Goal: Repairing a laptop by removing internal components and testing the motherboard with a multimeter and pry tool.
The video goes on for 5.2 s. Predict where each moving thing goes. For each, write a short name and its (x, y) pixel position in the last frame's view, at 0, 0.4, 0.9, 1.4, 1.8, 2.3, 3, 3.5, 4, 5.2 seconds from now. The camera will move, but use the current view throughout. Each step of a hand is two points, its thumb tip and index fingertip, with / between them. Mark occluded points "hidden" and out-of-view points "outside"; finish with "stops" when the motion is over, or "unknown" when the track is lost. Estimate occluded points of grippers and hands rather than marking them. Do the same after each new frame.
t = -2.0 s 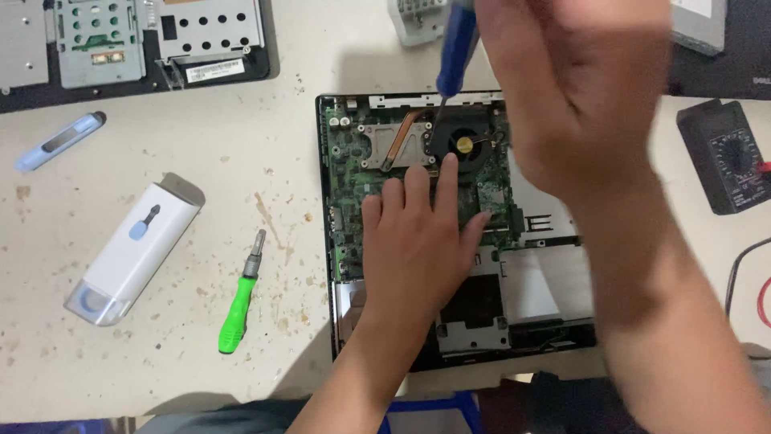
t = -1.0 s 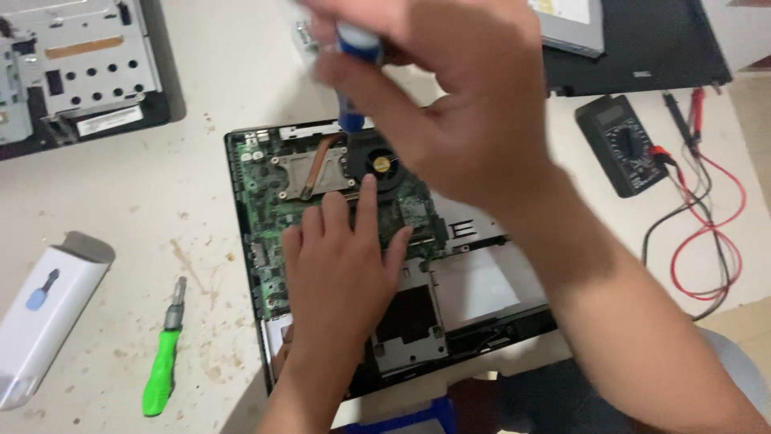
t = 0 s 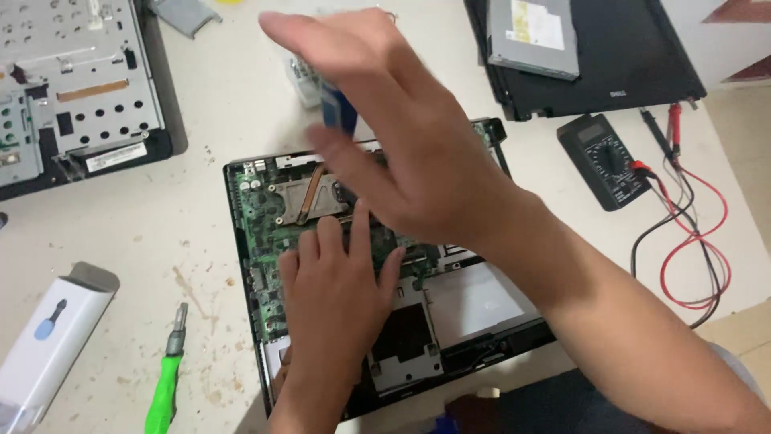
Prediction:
blue-handled screwdriver: (339, 117) (270, 168) hidden (588, 95) (584, 192) (564, 212) stops
silver optical drive: (532, 34) (532, 34) (532, 34) (532, 34) (532, 34) (541, 25) (533, 91) (440, 244) (471, 189) (564, 73)
red multimeter probe: (675, 125) (675, 125) (675, 125) (675, 125) (675, 125) (675, 125) (675, 125) (675, 125) (675, 125) (696, 140)
black multimeter probe: (654, 129) (654, 129) (654, 129) (654, 129) (654, 129) (654, 129) (654, 129) (654, 129) (654, 129) (689, 154)
left hand: (401, 251)/(360, 203) (400, 250)/(358, 201) (401, 248)/(358, 202) (395, 243)/(355, 196) (390, 237)/(351, 193) (385, 239)/(356, 204) (437, 266)/(407, 203) (410, 300)/(410, 252) (379, 261)/(372, 218) (357, 274)/(359, 250)
right hand: (310, 126)/(279, 47) (309, 124)/(303, 52) (300, 147)/(277, 57) outside/(686, 46) (514, 153)/(528, 135) (524, 40)/outside (505, 173)/(584, 18) (544, 268)/(544, 203) (559, 169)/(546, 152) (687, 161)/(693, 156)

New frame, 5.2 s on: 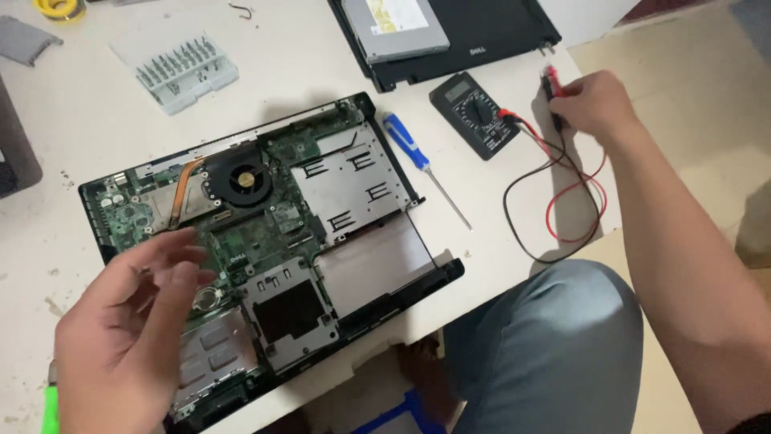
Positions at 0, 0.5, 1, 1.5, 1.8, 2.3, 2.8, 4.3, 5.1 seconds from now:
red multimeter probe: (555, 84) (422, 78) (294, 187) (317, 206) (306, 217) (309, 222) (309, 223) (321, 226) (310, 222)
black multimeter probe: (551, 99) (444, 116) (184, 246) (245, 255) (246, 255) (253, 255) (252, 256) (255, 255) (249, 251)
left hand: (187, 266)/(197, 244) (230, 269)/(245, 231) (194, 264)/(190, 231) (249, 257)/(254, 233) (247, 265)/(252, 234) (246, 271)/(256, 230) (247, 271)/(257, 232) (250, 266)/(260, 225) (248, 265)/(255, 229)
right hand: (548, 105)/(556, 100) (450, 136)/(434, 129) (336, 184)/(317, 159) (342, 199)/(332, 190) (320, 214)/(318, 210) (327, 230)/(305, 218) (319, 230)/(300, 214) (323, 233)/(310, 221) (314, 231)/(307, 224)

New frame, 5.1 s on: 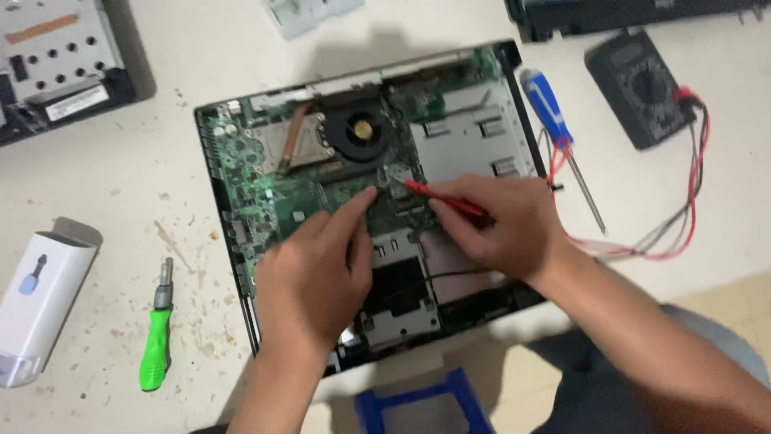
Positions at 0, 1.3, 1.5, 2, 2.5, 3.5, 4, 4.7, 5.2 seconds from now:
red multimeter probe: (443, 199) (442, 193) (442, 194) (440, 199) (435, 175) (395, 162) outside (396, 175) (469, 131)
black multimeter probe: (361, 217) (349, 218) (353, 214) (349, 219) (309, 210) (413, 191) outside (373, 179) (400, 144)
left hand: (358, 232)/(372, 193) (356, 213)/(371, 187) (357, 212)/(372, 189) (355, 213)/(375, 185) (317, 214)/(316, 190) (395, 217)/(388, 214) (335, 196)/(330, 166) (388, 187)/(391, 217) (424, 172)/(403, 126)
right hand: (438, 209)/(431, 199) (434, 204)/(416, 186) (433, 203)/(412, 184) (434, 209)/(414, 191) (442, 184)/(429, 161) (406, 211)/(388, 194) (706, 14)/outside (421, 195)/(404, 158) (474, 141)/(457, 120)

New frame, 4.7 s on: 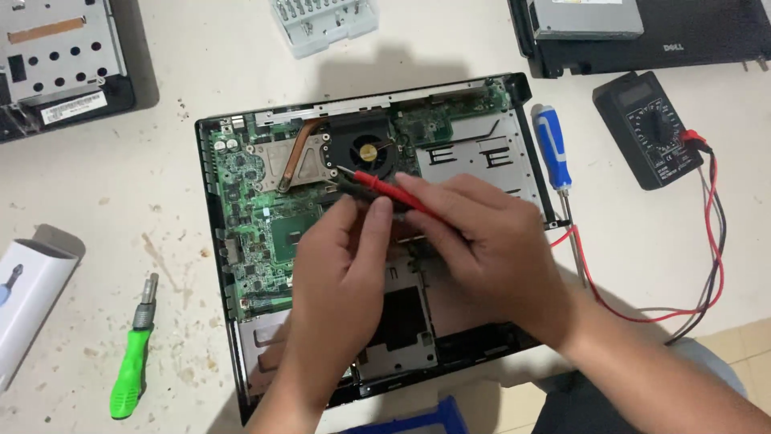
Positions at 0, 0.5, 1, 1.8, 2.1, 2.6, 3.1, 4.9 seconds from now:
red multimeter probe: (392, 193) (462, 153) (433, 145) (510, 119) (657, 120) (453, 142) (432, 135) (677, 86)
black multimeter probe: (367, 195) (389, 162) hidden hidden hidden hidden hidden hidden
black digital multimeter: (647, 129) (647, 129) (647, 129) (647, 129) (623, 123) (591, 134) stops
green-handled screwdriver: (135, 348) (135, 348) (135, 348) (135, 348) (135, 348) (135, 348) (135, 348) (182, 251)
left hand: (383, 204)/(384, 235) (421, 189)/(402, 140) (424, 183)/(404, 144) (413, 204)/(405, 146) (407, 206)/(405, 146) (414, 200)/(403, 145) (423, 191)/(406, 145) (170, 271)/(179, 252)
right hand: (417, 215)/(401, 176) (474, 162)/(458, 139) (452, 182)/(443, 136) (543, 146)/(521, 126) (629, 141)/(674, 154) (473, 153)/(458, 128) (463, 158)/(447, 126) (667, 86)/(674, 63)

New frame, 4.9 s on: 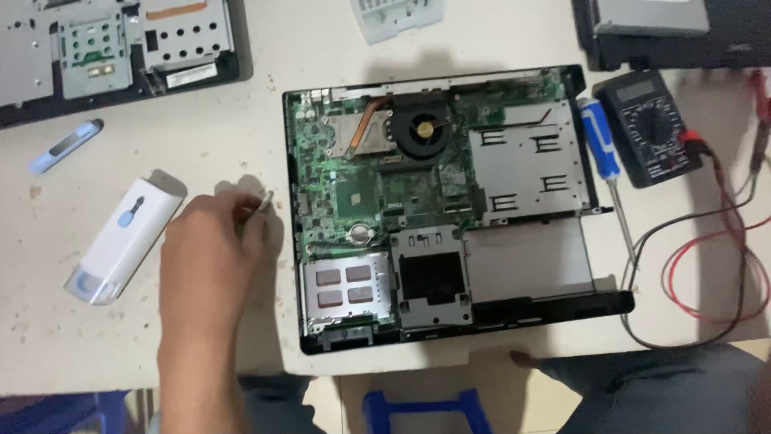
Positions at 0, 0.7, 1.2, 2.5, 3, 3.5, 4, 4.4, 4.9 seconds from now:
green-handled screwdriver: (260, 207) (263, 143) hidden (331, 162) (335, 165) (451, 176) (451, 208) (443, 218) (435, 218)
small metal screwdriver bit: hidden hidden hidden (348, 146) (354, 159) (388, 142) (422, 186) (423, 191) (417, 193)
left hand: (254, 220)/(260, 206) (262, 144)/(283, 151) (291, 148)/(305, 170) (345, 175)/(360, 145) (344, 184)/(382, 187) (377, 169)/(365, 111) (394, 189)/(389, 159) stops
right hand: (725, 84)/(734, 62) (528, 39)/(522, 39) outside (363, 125)/(358, 135) (385, 171)/(364, 126) (454, 186)/(448, 160) (457, 237)/(435, 207) (437, 253)/(429, 215) (440, 249)/(426, 212)

